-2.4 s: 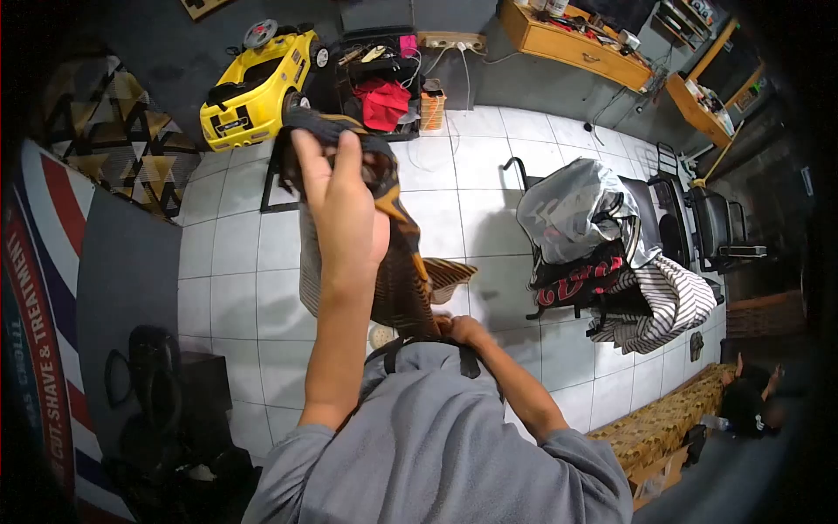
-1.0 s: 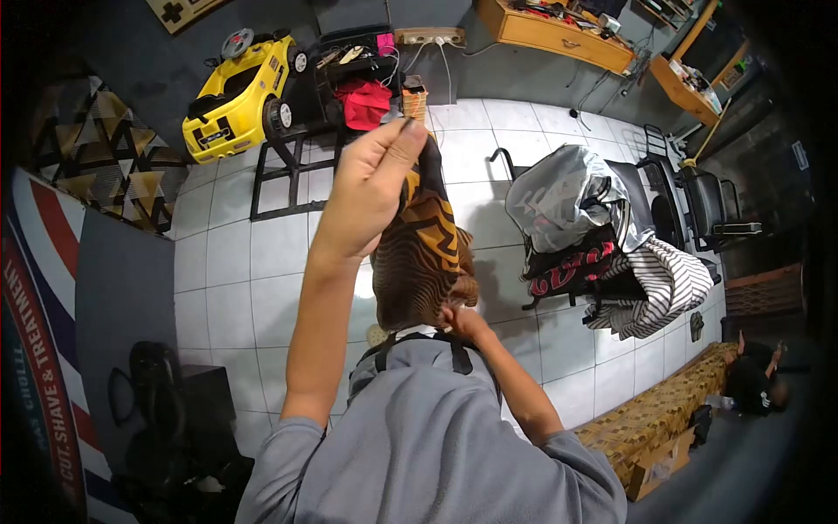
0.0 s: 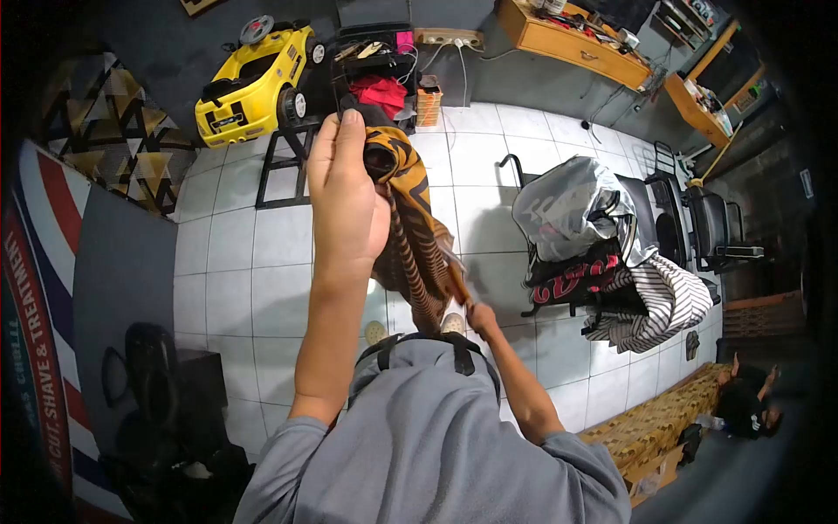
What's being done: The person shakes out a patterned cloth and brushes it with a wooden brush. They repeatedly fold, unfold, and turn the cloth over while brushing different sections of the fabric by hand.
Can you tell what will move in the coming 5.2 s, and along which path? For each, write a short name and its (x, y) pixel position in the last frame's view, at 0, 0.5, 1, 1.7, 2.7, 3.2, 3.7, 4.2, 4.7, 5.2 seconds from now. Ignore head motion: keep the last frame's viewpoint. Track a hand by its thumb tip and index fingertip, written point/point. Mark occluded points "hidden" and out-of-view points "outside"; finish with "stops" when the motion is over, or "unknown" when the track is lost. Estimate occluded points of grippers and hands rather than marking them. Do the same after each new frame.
brown and gold patterned cloth: (410, 229) (403, 148) (421, 179) (387, 245) (360, 283) (330, 212) (391, 263) (401, 245) (409, 232) (413, 278)
wooden brush: (453, 272) (465, 245) (488, 192) (463, 248) (444, 226) (625, 124) (460, 287) (478, 258) (568, 162) (462, 328)
left hand: (350, 115)/(369, 112) (355, 123)/(359, 122) (334, 129)/(346, 132) (311, 180)/(322, 181) (273, 273)/(270, 260) (230, 167)/(213, 138) (315, 317)/(318, 313) (338, 298)/(347, 272) (294, 212)/(287, 176) (339, 360)/(347, 348)
right hand: (466, 300)/(470, 313) (410, 271)/(416, 279) (460, 250)/(447, 254) (457, 275)/(459, 285) (474, 292)/(472, 273) (554, 187)/(567, 164) (488, 324)/(488, 312) (511, 287)/(512, 269) (550, 205)/(557, 194) (491, 357)/(491, 352)

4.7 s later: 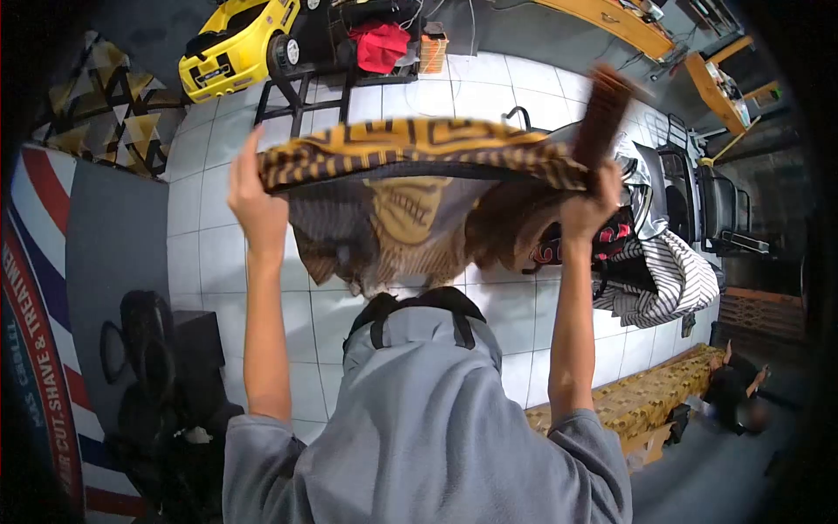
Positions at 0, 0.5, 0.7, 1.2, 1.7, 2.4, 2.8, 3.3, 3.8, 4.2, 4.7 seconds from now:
brown and gold patterned cloth: (412, 190) (413, 234) (408, 262) (408, 298) (407, 296) (407, 226) (405, 237) (406, 253) (398, 273) (403, 286) (428, 238)
wooden brush: (600, 124) (464, 288) (470, 285) (472, 320) (478, 304) (553, 160) (519, 232) (496, 283) (507, 298) (547, 267) (586, 182)
left hand: (276, 168)/(265, 127) (334, 322)/(342, 309) (331, 341)/(338, 322) (352, 352)/(352, 359) (362, 356)/(362, 353) (290, 203)/(291, 200) (324, 291)/(320, 283) (313, 318)/(312, 312) (315, 324)/(311, 323) (303, 305)/(298, 297) (280, 214)/(287, 201)
right hand: (575, 169)/(585, 158) (494, 322)/(493, 316) (490, 313)/(488, 321) (483, 345)/(487, 355) (480, 333)/(478, 337) (544, 207)/(544, 198) (537, 261)/(536, 248) (496, 319)/(497, 321) (489, 341)/(486, 343) (520, 298)/(524, 294) (584, 238)/(592, 223)

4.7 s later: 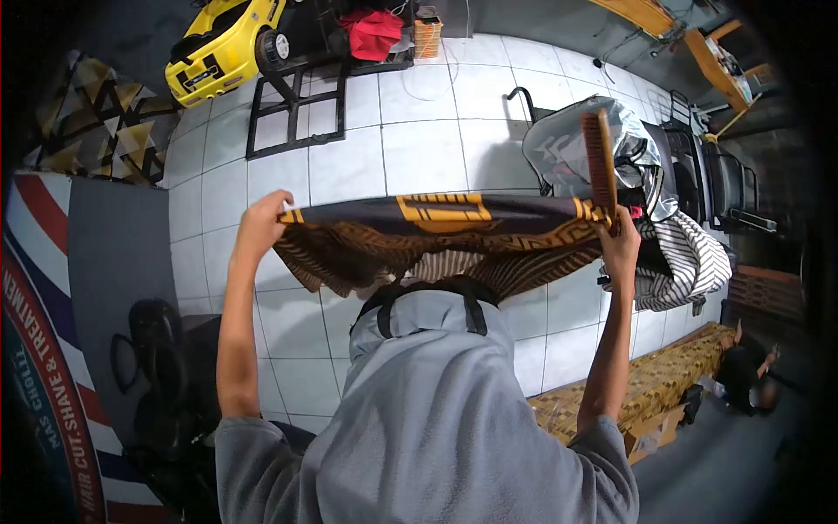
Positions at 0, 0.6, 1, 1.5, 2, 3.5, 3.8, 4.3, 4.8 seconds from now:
brown and gold patterned cloth: (439, 233) (422, 236) (422, 235) (456, 210) (445, 215) (396, 261) (468, 214) (444, 174) (460, 143)
wooden brush: (600, 166) (543, 237) (548, 237) (619, 170) (605, 183) (483, 161) (432, 185) (450, 206) (542, 78)
left hand: (280, 217)/(286, 202) (272, 256)/(279, 244) (275, 259)/(270, 241) (311, 190)/(299, 170) (263, 190)/(278, 174) (449, 215)/(463, 222) (440, 218)/(451, 217) (398, 118)/(409, 109) (436, 72)/(451, 72)
right hand: (600, 225)/(608, 209) (557, 280)/(562, 278) (560, 280)/(564, 273) (620, 218)/(626, 213) (616, 231)/(621, 226) (463, 224)/(457, 224) (455, 255)/(457, 238) (456, 260)/(451, 248) (542, 166)/(507, 184)

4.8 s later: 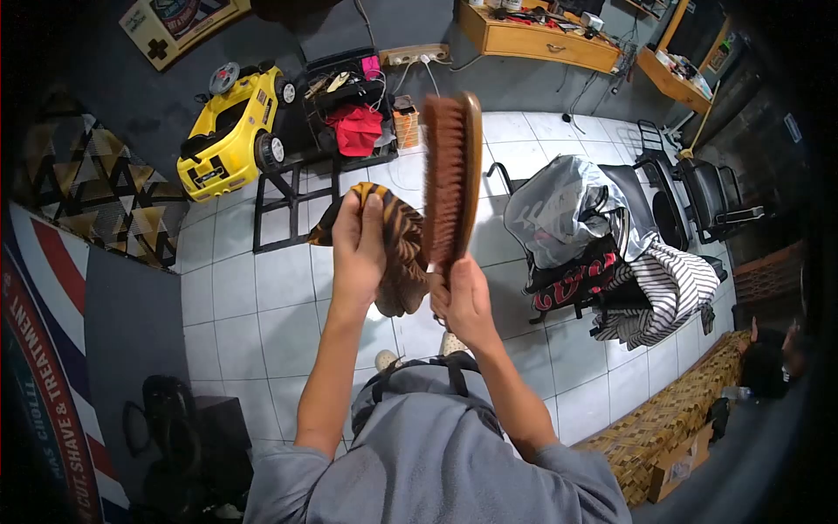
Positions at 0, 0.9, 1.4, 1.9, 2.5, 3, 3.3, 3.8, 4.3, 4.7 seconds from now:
brown and gold patterned cloth: (397, 249) (411, 293) (396, 281) (419, 261) (401, 270) (378, 278) (401, 275) (387, 273) (404, 286) (372, 275)
wooden brush: (450, 183) (428, 210) (484, 332) (415, 237) (449, 244) (457, 338) (453, 250) (449, 321) (434, 210) (456, 326)
left hand: (372, 199)/(385, 195) (405, 228)/(407, 231) (336, 221)/(344, 214) (390, 230)/(394, 223) (356, 232)/(371, 226) (286, 235)/(302, 235) (335, 236)/(356, 232) (321, 227)/(334, 210) (398, 228)/(404, 214) (308, 211)/(313, 189)
right hand: (458, 254)/(436, 273) (457, 266)/(439, 267) (490, 345)/(499, 356) (439, 290)/(433, 287) (469, 293)/(459, 302) (468, 346)/(478, 354) (473, 290)/(460, 307) (463, 335)/(471, 344) (453, 277)/(426, 273) (462, 337)/(469, 342)

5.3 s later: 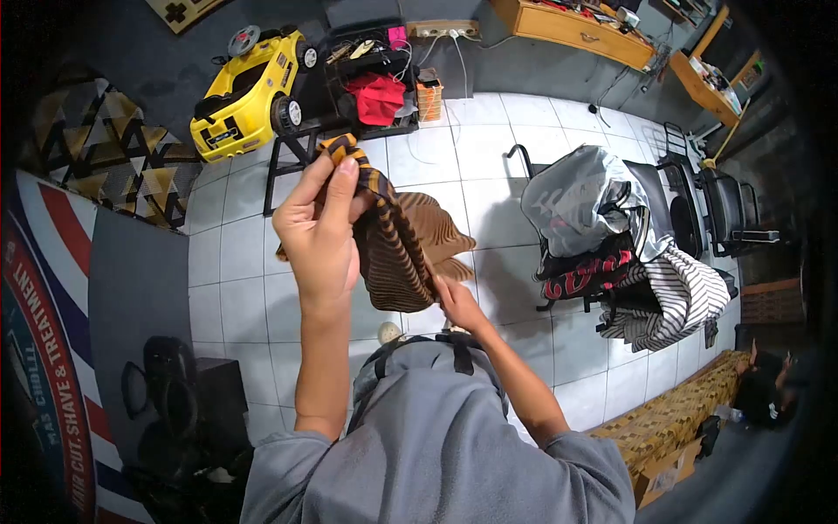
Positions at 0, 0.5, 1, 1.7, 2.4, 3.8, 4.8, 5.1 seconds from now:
brown and gold patterned cloth: (399, 242) (383, 241) (403, 272) (419, 267) (433, 268) (411, 225) (422, 258) (412, 255)
wooden brush: (429, 269) (489, 238) (450, 177) (523, 168) (515, 193) (434, 262) (469, 297) (475, 302)
left hand: (347, 166)/(346, 147) (336, 200)/(349, 185) (343, 265)/(351, 271) (339, 226)/(352, 216) (412, 228)/(416, 210) (389, 176)/(373, 172) (418, 240)/(379, 206) (375, 192)/(363, 215)
right hand: (437, 279)/(434, 286) (485, 265)/(489, 284) (438, 245)/(443, 220) (472, 236)/(480, 226) (458, 271)/(478, 271) (449, 278)/(442, 301) (438, 298)/(435, 296) (487, 315)/(497, 324)

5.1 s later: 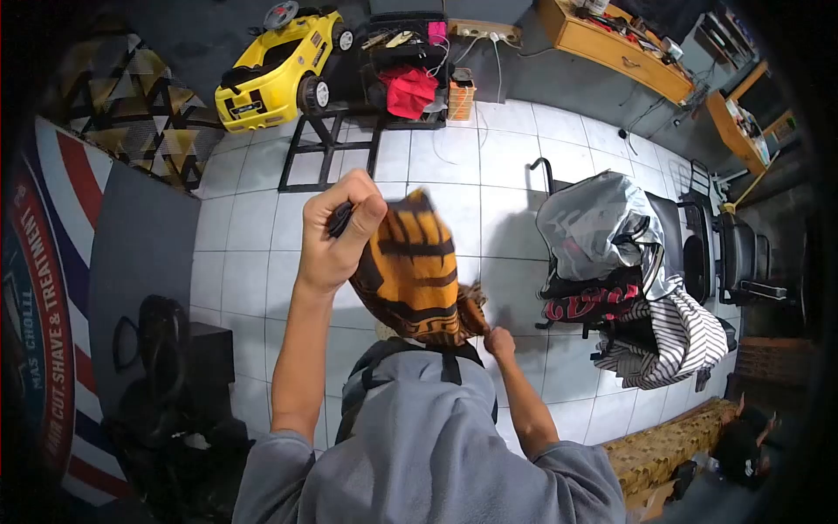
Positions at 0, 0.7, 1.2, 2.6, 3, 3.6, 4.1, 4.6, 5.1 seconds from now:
brown and gold patterned cloth: (412, 271) (376, 312) (400, 280) (377, 285) (403, 281) (393, 263) (371, 282) (420, 297) (394, 271)
wooden brush: (474, 312) (440, 307) (466, 209) (463, 320) (427, 205) (457, 286) (477, 266) (499, 242) (467, 331)
left hand: (383, 201)/(368, 222) (315, 318)/(308, 307) (358, 259)/(345, 277) (376, 270)/(327, 246) (405, 229)/(375, 228) (395, 216)/(360, 207) (376, 228)/(333, 219) (433, 276)/(415, 250) (377, 212)/(349, 214)
right hand: (485, 327)/(493, 337) (464, 323)/(475, 331) (473, 277)/(459, 293) (463, 324)/(474, 335) (444, 292)/(436, 323) (465, 286)/(460, 312) (441, 329)/(455, 336) (488, 286)/(476, 320) (466, 330)/(482, 343)

